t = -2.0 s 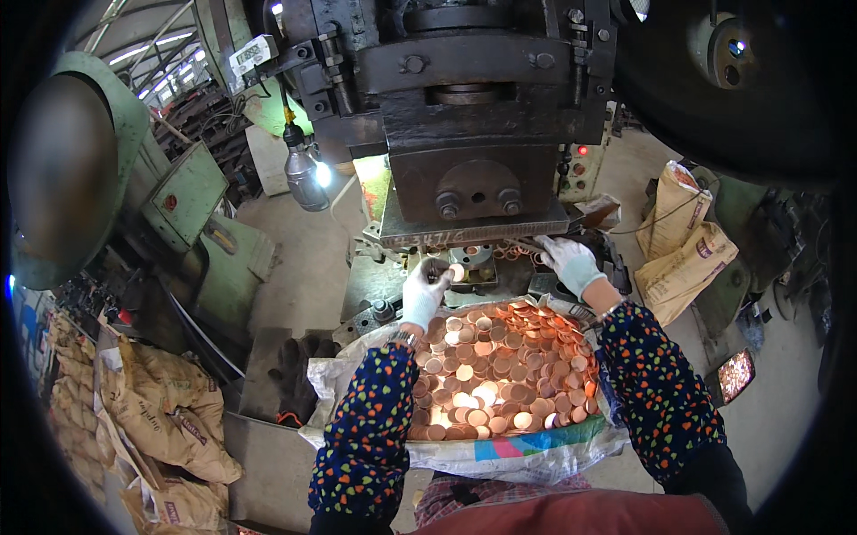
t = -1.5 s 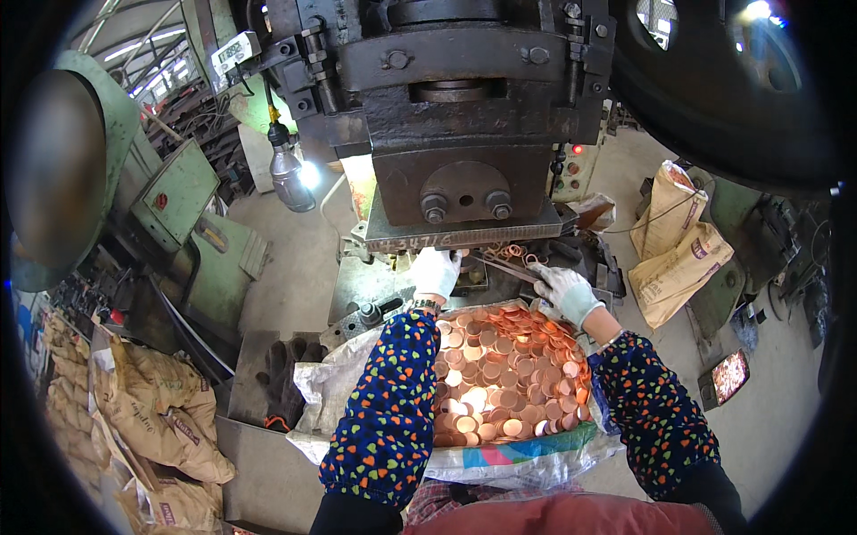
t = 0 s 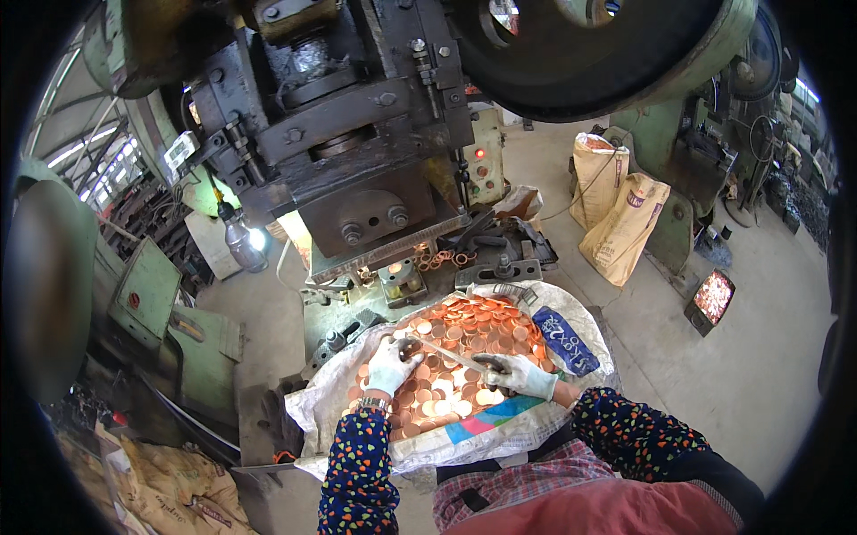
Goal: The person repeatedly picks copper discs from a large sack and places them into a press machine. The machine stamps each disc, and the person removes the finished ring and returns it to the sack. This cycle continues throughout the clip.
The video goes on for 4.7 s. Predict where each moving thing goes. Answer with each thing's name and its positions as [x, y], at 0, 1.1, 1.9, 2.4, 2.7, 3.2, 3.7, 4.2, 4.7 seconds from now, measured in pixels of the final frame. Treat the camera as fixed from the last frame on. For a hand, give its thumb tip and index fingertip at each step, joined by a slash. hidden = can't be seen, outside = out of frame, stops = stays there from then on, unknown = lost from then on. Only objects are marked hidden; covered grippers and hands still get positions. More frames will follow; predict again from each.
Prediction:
long metal tweezers: [453, 354] [460, 293] [447, 262] [449, 271] [433, 275] [460, 322] [425, 277] [460, 350] [471, 342]
left hand: [421, 355]/[410, 343] [410, 343]/[408, 335] [381, 286]/[371, 282] [391, 271]/[378, 274] [403, 301]/[394, 296] [428, 352]/[420, 340] [429, 344]/[424, 337] [433, 349]/[423, 337] [436, 351]/[428, 340]
right hand: [486, 377]/[475, 357] [494, 313]/[484, 290] [478, 269]/[470, 254] [481, 278]/[472, 265] [461, 281]/[456, 269] [488, 329]/[481, 320] [455, 285]/[454, 276] [496, 362]/[487, 350] [515, 363]/[506, 349]

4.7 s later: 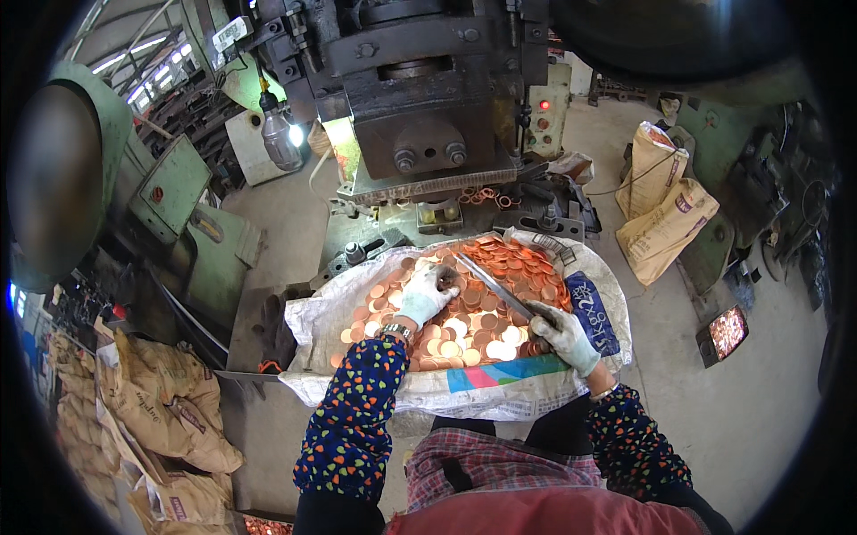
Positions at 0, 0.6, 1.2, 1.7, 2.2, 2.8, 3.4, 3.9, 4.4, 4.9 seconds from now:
long metal tweezers: [497, 288] [505, 242] [480, 189] [480, 204] [461, 218] [470, 289] [479, 295] [498, 272] [476, 196] [490, 202]
copper disc: hidden hidden [421, 209] [428, 201] [435, 192] [435, 192] hidden hidden hidden hidden
copper disc: hidden hidden hidden hidden hidden hidden hidden hidden [417, 224] [426, 209]
left hand: [456, 289]/[451, 276] [439, 263]/[438, 256] [416, 212]/[412, 206] [436, 195]/[422, 197] [440, 263]/[437, 252] [438, 289]/[426, 270] [435, 287]/[428, 272] [431, 264]/[428, 255] [422, 225]/[413, 222] [440, 195]/[423, 198]
right hand: [536, 322]/[530, 306] [549, 264]/[543, 252] [505, 196]/[502, 185] [512, 223]/[508, 206] [500, 234]/[496, 222] [511, 324]/[502, 304] [511, 323]/[506, 306] [536, 297]/[532, 282] [510, 203]/[505, 192] [520, 211]/[516, 199]

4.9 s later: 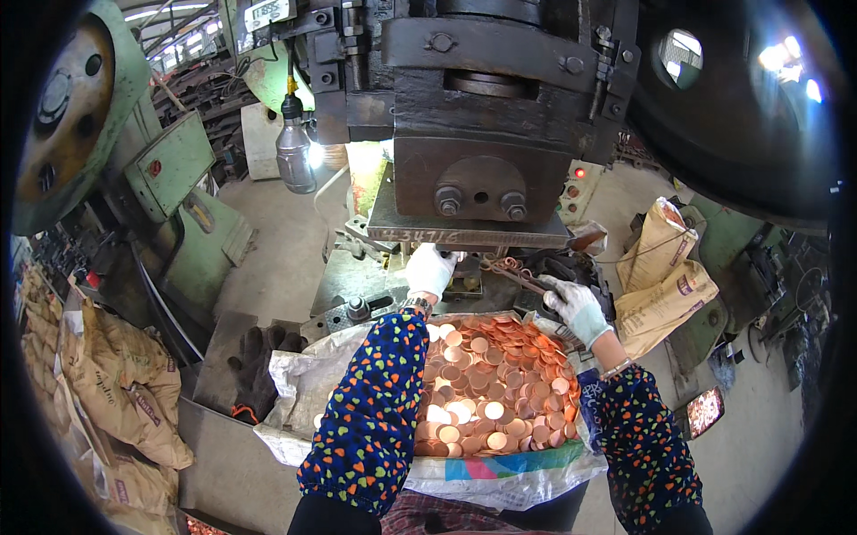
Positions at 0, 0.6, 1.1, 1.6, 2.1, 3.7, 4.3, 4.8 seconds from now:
long metal tweezers: [516, 277] [494, 297] [522, 365] [511, 370] [511, 376] [506, 276] [503, 363] [485, 375]
copper disc: [447, 273] [459, 255] [459, 255] [459, 255] hidden hidden hidden hidden
left hand: [460, 255]/[440, 254] [439, 277]/[438, 271] [490, 349]/[492, 322] [426, 372]/[430, 356] [430, 370]/[423, 345] [454, 257]/[442, 253] [438, 338]/[432, 324] [419, 321]/[414, 315]
right hand: [546, 294]/[542, 278] [542, 324]/[537, 303] [551, 408]/[548, 388] [545, 414]/[543, 391] [545, 412]/[543, 392] [541, 295]/[537, 278] [533, 394]/[530, 373] [526, 410]/[520, 392]

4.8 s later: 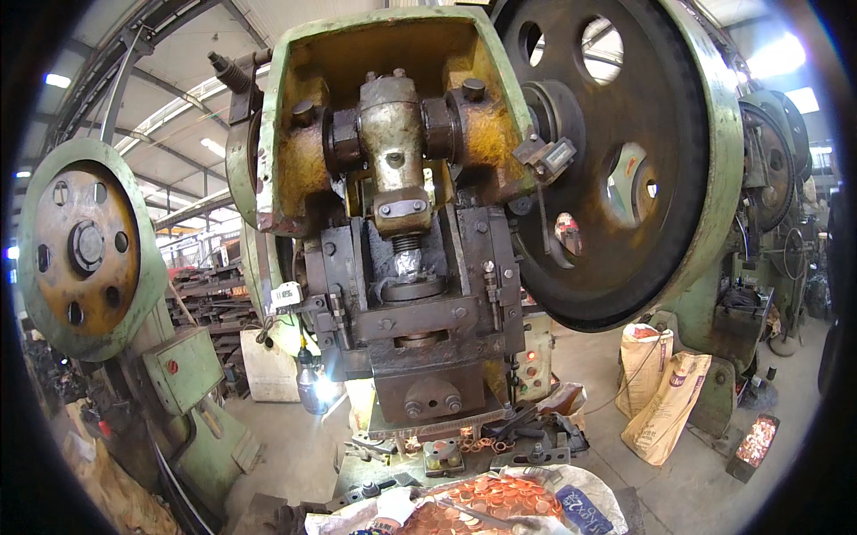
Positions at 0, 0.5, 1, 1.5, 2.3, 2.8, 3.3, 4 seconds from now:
long metal tweezers: [475, 514] [469, 514] [490, 461] [475, 441] [476, 448] [476, 451] [470, 493] [484, 514]
copper disc: hidden hidden hidden [422, 453] [433, 447] [440, 443] stops
left hand: [423, 497]/[419, 495] [429, 495]/[424, 491] [425, 480]/[422, 478] [418, 454]/[418, 452] [440, 448]/[433, 445] [437, 522]/[431, 509] [433, 512]/[423, 504] [445, 529]/[450, 524]
right hand: [517, 528]/[510, 519] [513, 530]/[510, 518] [527, 468]/[525, 457] [499, 443]/[493, 434] [508, 453]/[504, 445] [507, 466]/[504, 454] [505, 498]/[500, 493] [523, 524]/[520, 515]

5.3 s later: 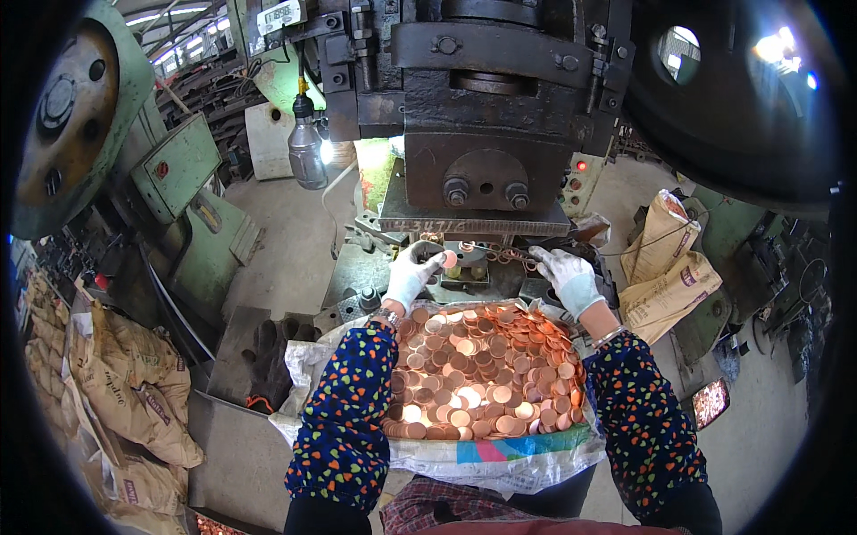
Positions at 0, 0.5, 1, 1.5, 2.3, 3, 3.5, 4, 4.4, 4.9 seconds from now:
long metal tweezers: [509, 253] [517, 268] [494, 295] [488, 355] [509, 329] [505, 254] [518, 268] [501, 290] [494, 352] [495, 354]
copper disc: [449, 258] [457, 252] [465, 246] [465, 246] hidden hidden hidden hidden hidden hidden
copper disc: hidden hidden hidden hidden hidden [438, 263] [465, 249] stops
left hand: [442, 255]/[440, 254] [468, 245]/[455, 246] [439, 292]/[436, 282] [433, 334]/[430, 313] [439, 331]/[441, 323] [434, 260]/[431, 261] [464, 243]/[452, 244] [447, 270]/[442, 262] [454, 349]/[447, 329] [446, 330]/[443, 319]
right hand: [540, 267]/[535, 249] [551, 288]/[548, 271] [546, 321]/[541, 304] [527, 378]/[525, 364] [541, 376]/[537, 351] [536, 269]/[534, 253] [550, 286]/[547, 271] [542, 312]/[536, 298] [536, 380]/[532, 366] [535, 381]/[531, 366]

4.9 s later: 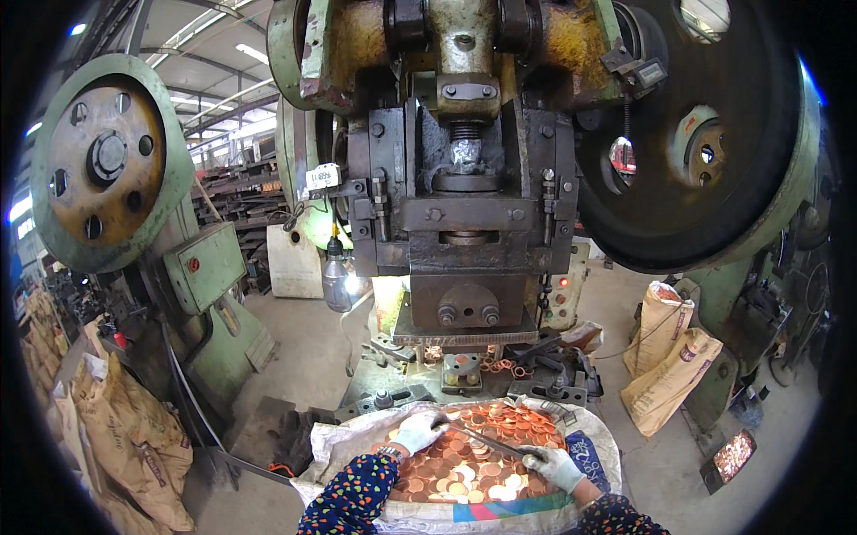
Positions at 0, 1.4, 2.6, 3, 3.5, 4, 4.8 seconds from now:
long metal tweezers: [489, 441] [493, 362] [493, 417] [492, 451] [491, 448] [493, 447] [492, 363]
copper disc: hidden [447, 375] [462, 358] [462, 358] [462, 358] hidden hidden
left hand: [447, 427]/[445, 420] [440, 372]/[440, 371] [436, 418]/[434, 410] [418, 440]/[418, 426] [404, 434]/[404, 427] [425, 449]/[421, 432] [426, 404]/[427, 402]
right hand: [525, 460]/[522, 450] [525, 371]/[520, 361] [528, 427]/[522, 416] [527, 464]/[523, 453] [526, 463]/[524, 451] [529, 460]/[525, 451] [521, 372]/[519, 362]

